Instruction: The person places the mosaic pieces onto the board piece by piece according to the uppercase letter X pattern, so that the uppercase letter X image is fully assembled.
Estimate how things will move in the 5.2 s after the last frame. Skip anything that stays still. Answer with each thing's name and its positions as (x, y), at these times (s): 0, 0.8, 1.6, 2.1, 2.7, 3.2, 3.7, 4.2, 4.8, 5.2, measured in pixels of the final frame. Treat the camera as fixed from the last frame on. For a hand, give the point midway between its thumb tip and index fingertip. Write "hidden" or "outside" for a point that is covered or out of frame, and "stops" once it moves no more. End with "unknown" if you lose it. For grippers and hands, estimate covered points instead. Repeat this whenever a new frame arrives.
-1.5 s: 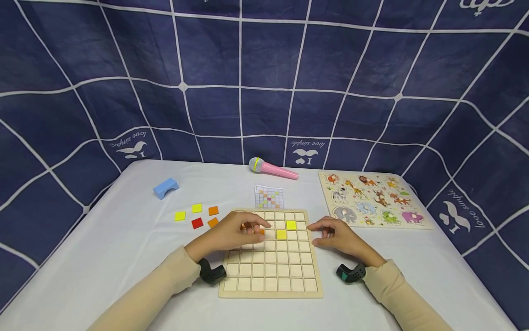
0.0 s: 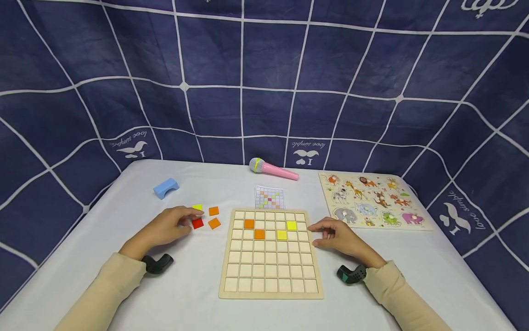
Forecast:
red square mosaic tile: (198, 223) (199, 227) (203, 227) (213, 229) (231, 238) (236, 240) (243, 241) (266, 245) (275, 244) (271, 245)
left hand: (190, 224) (190, 231) (193, 232) (203, 234) (222, 243) (227, 246) (235, 247) (258, 252) (268, 251) (264, 251)

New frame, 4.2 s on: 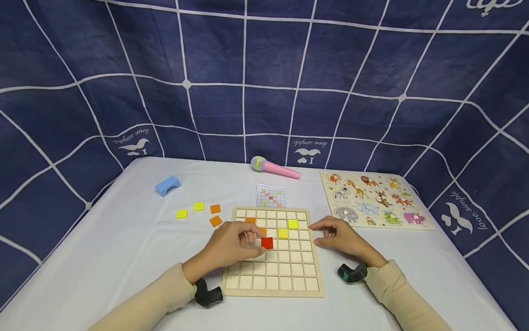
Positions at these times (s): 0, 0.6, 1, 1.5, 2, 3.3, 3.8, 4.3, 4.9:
left hand: (259, 250) (269, 249) (265, 249) (266, 248) (266, 248) (223, 209) (184, 202) (169, 215) (172, 218)

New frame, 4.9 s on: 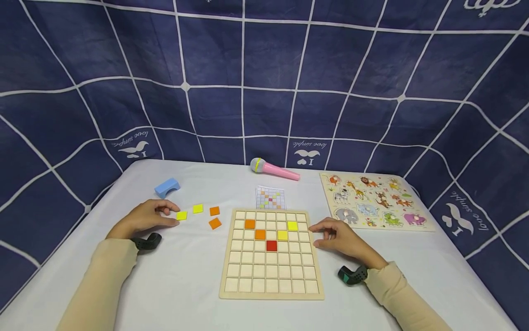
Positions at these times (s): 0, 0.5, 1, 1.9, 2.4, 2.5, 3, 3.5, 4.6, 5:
yellow square mosaic tile: (181, 216) (181, 215) (182, 212) (213, 211) (233, 234) (237, 240) (247, 253) (254, 255) (259, 257) (260, 256)
left hand: (171, 220) (172, 220) (173, 217) (203, 216) (224, 240) (228, 245) (239, 259) (246, 262) (252, 262) (249, 255)

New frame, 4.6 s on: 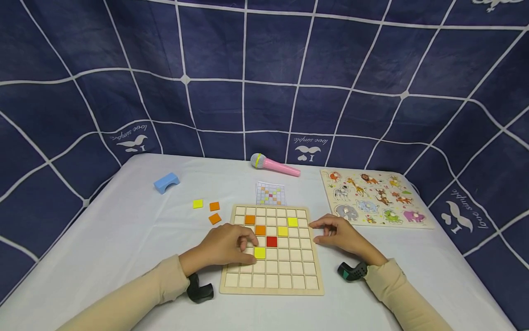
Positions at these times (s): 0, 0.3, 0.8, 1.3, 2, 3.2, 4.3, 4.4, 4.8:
orange square mosaic tile: (215, 219) (215, 219) (215, 219) (215, 219) (215, 219) (216, 222) (228, 221) (233, 222) (249, 230)
left hand: (252, 258) (249, 251) (231, 231) (212, 219) (199, 214) (208, 223) (220, 225) (224, 227) (242, 233)

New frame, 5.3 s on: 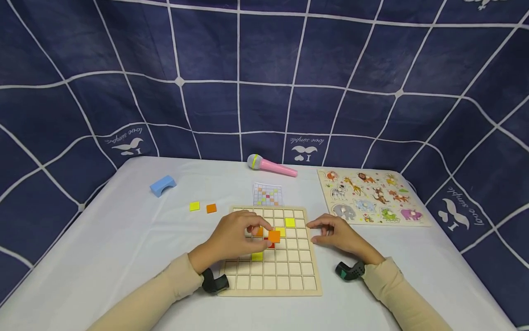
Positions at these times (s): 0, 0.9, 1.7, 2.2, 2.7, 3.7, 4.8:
orange square mosaic tile: (274, 236) (284, 250) (281, 253) stops
left hand: (266, 241) (276, 255) (274, 260) (275, 258) (270, 244) (218, 209) (187, 209)

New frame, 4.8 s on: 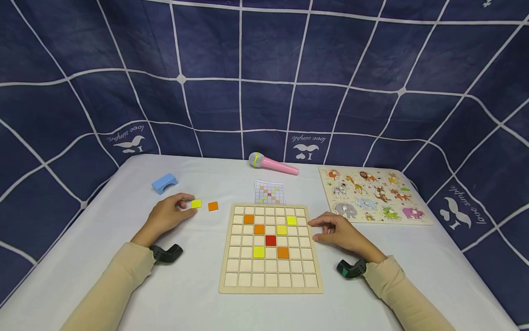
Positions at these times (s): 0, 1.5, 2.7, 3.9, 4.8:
yellow square mosaic tile: (196, 203) (225, 218) (243, 260) (245, 264) (245, 264)
left hand: (188, 206) (216, 222) (236, 267) (238, 270) (216, 217)

